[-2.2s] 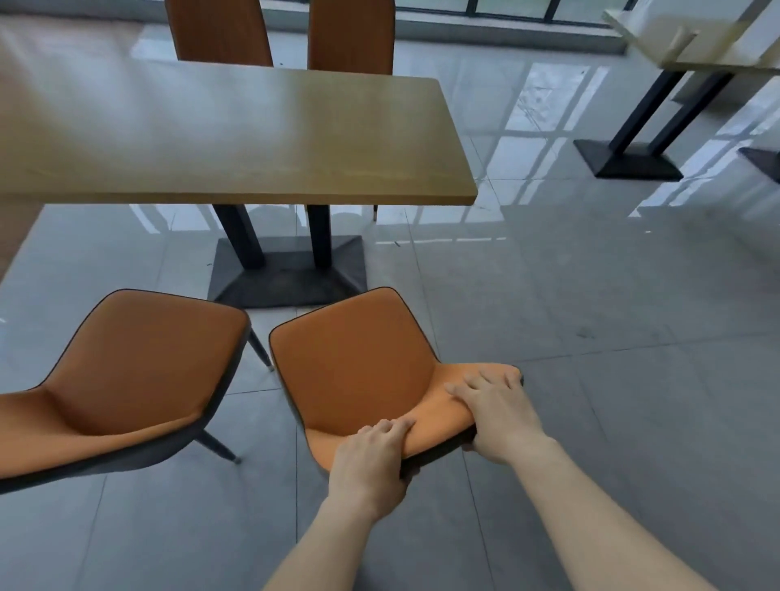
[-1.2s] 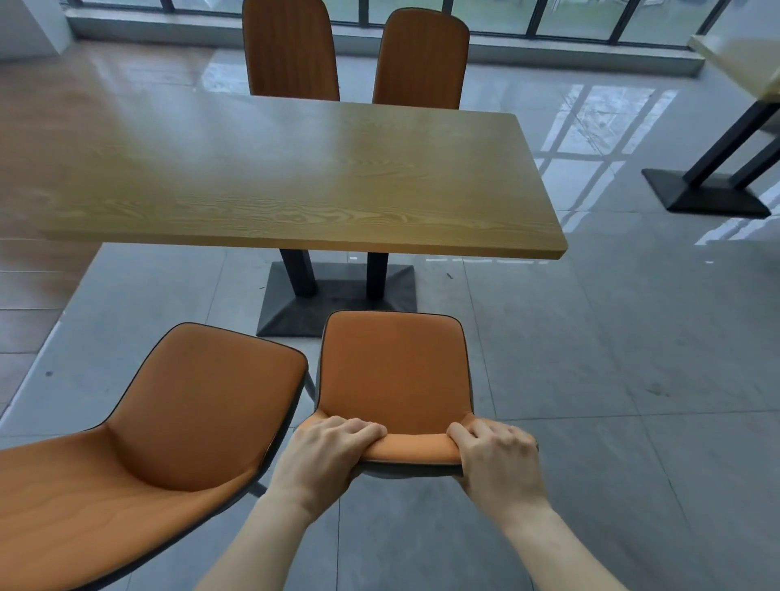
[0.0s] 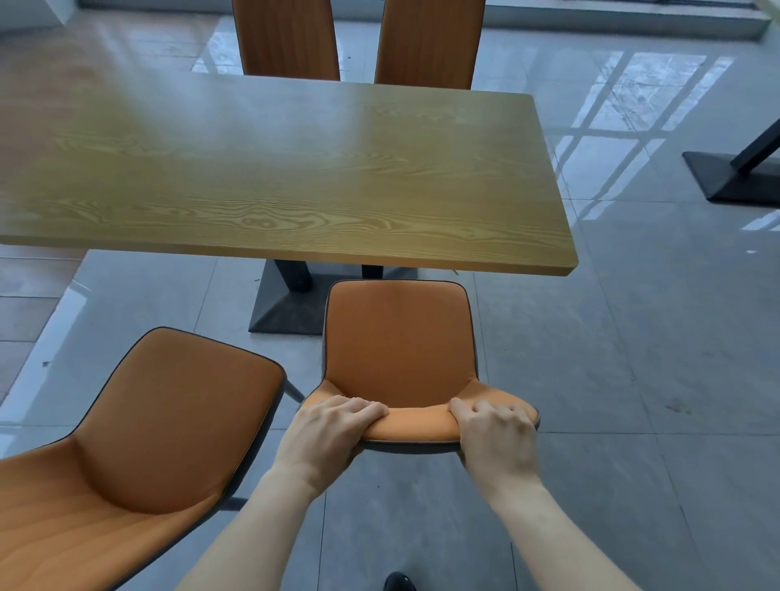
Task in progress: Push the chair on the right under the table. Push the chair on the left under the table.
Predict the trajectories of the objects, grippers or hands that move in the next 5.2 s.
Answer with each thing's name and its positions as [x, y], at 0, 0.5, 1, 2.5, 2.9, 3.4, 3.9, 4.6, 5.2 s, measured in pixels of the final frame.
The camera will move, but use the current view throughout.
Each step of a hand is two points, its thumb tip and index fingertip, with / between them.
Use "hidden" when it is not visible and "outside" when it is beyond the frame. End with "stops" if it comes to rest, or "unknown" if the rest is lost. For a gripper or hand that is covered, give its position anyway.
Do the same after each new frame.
orange chair with grey back: [402, 363] [402, 361] [436, 357] stops
orange chair with grey back: [146, 457] [146, 457] [146, 457] [191, 379] [201, 355] [195, 354] outside stops
left hand: [361, 445]/[386, 415] [370, 449]/[371, 385] [156, 505]/[155, 402] outside [0, 432]/[11, 405] [10, 437]/[20, 394] outside outside outside
right hand: [497, 452]/[471, 434] [434, 466]/[446, 409] [211, 514]/[288, 413] [124, 469]/[109, 418] [145, 422]/[129, 381] [87, 440]/[127, 375] outside/[18, 275] outside outside

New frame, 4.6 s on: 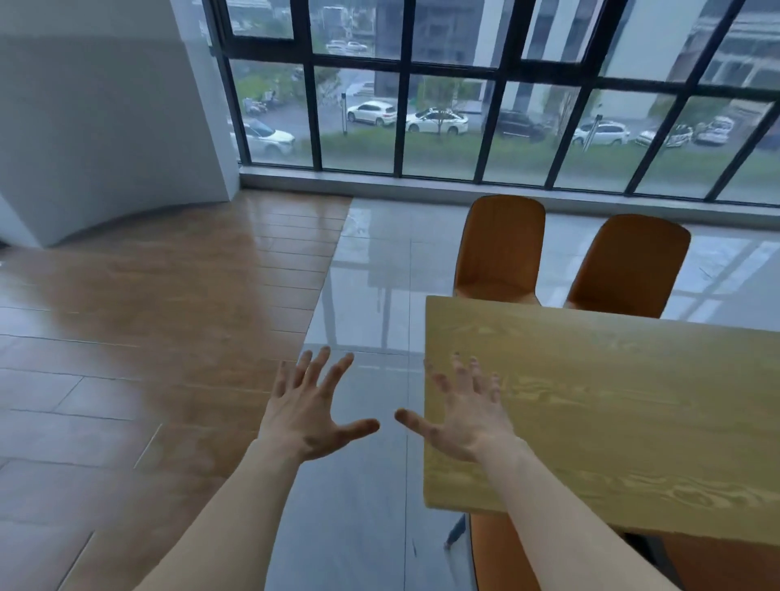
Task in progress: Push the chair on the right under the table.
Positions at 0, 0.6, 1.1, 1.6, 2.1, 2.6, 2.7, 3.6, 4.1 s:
orange chair with grey back: [497, 262] [497, 262] [497, 262] [497, 262] [497, 262] [497, 262] [497, 262] [506, 280] [502, 306]
left hand: [378, 419]/[349, 346] [372, 218]/[361, 183] [425, 161]/[427, 140] [487, 159]/[499, 146] [544, 172]/[567, 166] [519, 184]/[536, 197] [512, 185]/[525, 200] [528, 226]/[525, 228] [528, 241]/[524, 244]
right hand: [400, 412]/[431, 354] [387, 215]/[413, 197] [437, 159]/[463, 153] [499, 160]/[523, 163] [546, 174]/[565, 189] [504, 187]/[500, 206] [499, 188]/[495, 207] [482, 225]/[490, 230] [478, 240]/[486, 244]

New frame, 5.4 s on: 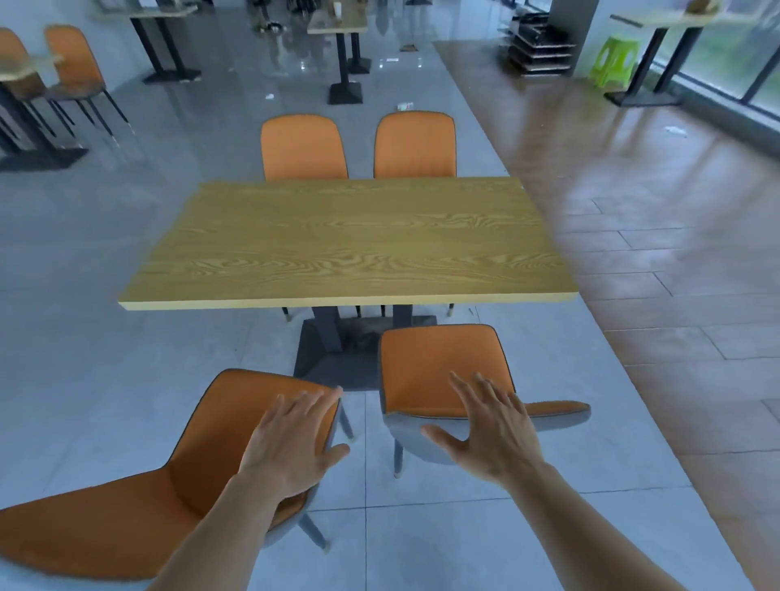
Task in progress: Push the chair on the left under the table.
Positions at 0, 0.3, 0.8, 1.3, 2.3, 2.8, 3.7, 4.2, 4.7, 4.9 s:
orange chair with grey back: [453, 390] [453, 390] [453, 390] [453, 390] [453, 390] [453, 390] [453, 390] [454, 393] [453, 387] [472, 369]
orange chair with grey back: [201, 475] [201, 475] [201, 475] [241, 451] [266, 407] [269, 407] [262, 409] stops
left hand: [353, 440]/[341, 380] [156, 494]/[165, 417] outside/[57, 496] [73, 546]/[102, 492] [155, 461]/[168, 424] [159, 448]/[171, 413] [358, 400]/[352, 350] [458, 434]/[462, 394] [451, 437]/[453, 397] [481, 426]/[464, 380]
right hand: [427, 423]/[454, 367] [201, 495]/[281, 424] outside/[138, 514] [180, 527]/[176, 483] [249, 440]/[234, 416] [252, 439]/[242, 419] [421, 429]/[450, 362] [536, 430]/[523, 400] [521, 438]/[515, 402] [505, 437]/[520, 381]

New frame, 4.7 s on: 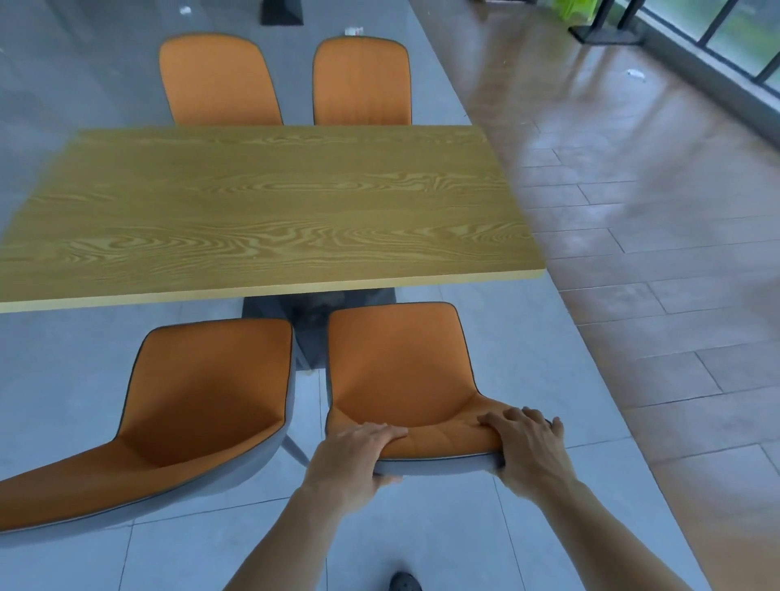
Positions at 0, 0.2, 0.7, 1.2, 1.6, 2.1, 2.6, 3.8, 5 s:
orange chair with grey back: [362, 85] [362, 85] [362, 85] [362, 85] [362, 85] [362, 85] [362, 85] [362, 85] [359, 126]
orange chair with grey back: [408, 390] [424, 376] stops
left hand: [404, 473]/[406, 421] [438, 471]/[418, 402] [653, 297]/[601, 244] [738, 155]/[699, 110] [682, 42]/[652, 12] outside outside [374, 15]/[378, 24] [372, 56]/[369, 57]
right hand: [484, 459]/[478, 415] [467, 476]/[484, 396] [691, 298]/[695, 252] [774, 149]/[777, 119] [715, 27]/[716, 9] outside outside [360, 15]/[340, 15] [332, 58]/[337, 63]

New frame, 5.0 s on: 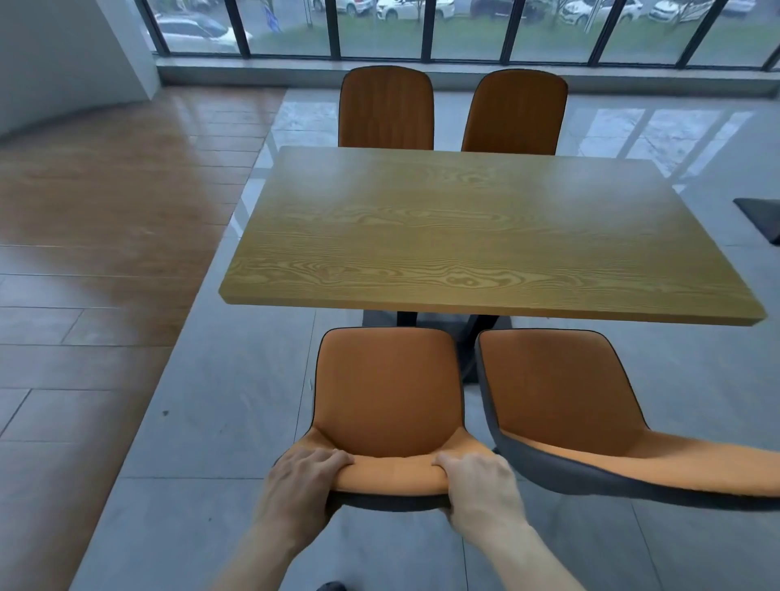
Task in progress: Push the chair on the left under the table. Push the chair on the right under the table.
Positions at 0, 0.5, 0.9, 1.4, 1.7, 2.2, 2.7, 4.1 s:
orange chair with grey back: [583, 420] [583, 420] [583, 420] [583, 420] [583, 420] [621, 425] [622, 419] [635, 421]
orange chair with grey back: [390, 417] [383, 405] [385, 408] [374, 410] stops
left hand: [338, 519]/[353, 476] [320, 495]/[335, 457] [342, 490]/[348, 452] [580, 482]/[547, 393] [745, 524]/[685, 425] [693, 504]/[691, 456] [690, 489]/[699, 448] [728, 512]/[692, 440]
right hand: [446, 496]/[434, 460] [434, 477]/[421, 443] [423, 495]/[429, 438] [635, 504]/[646, 411] outside/[754, 431] [775, 508]/[748, 462] outside/[756, 455] outside

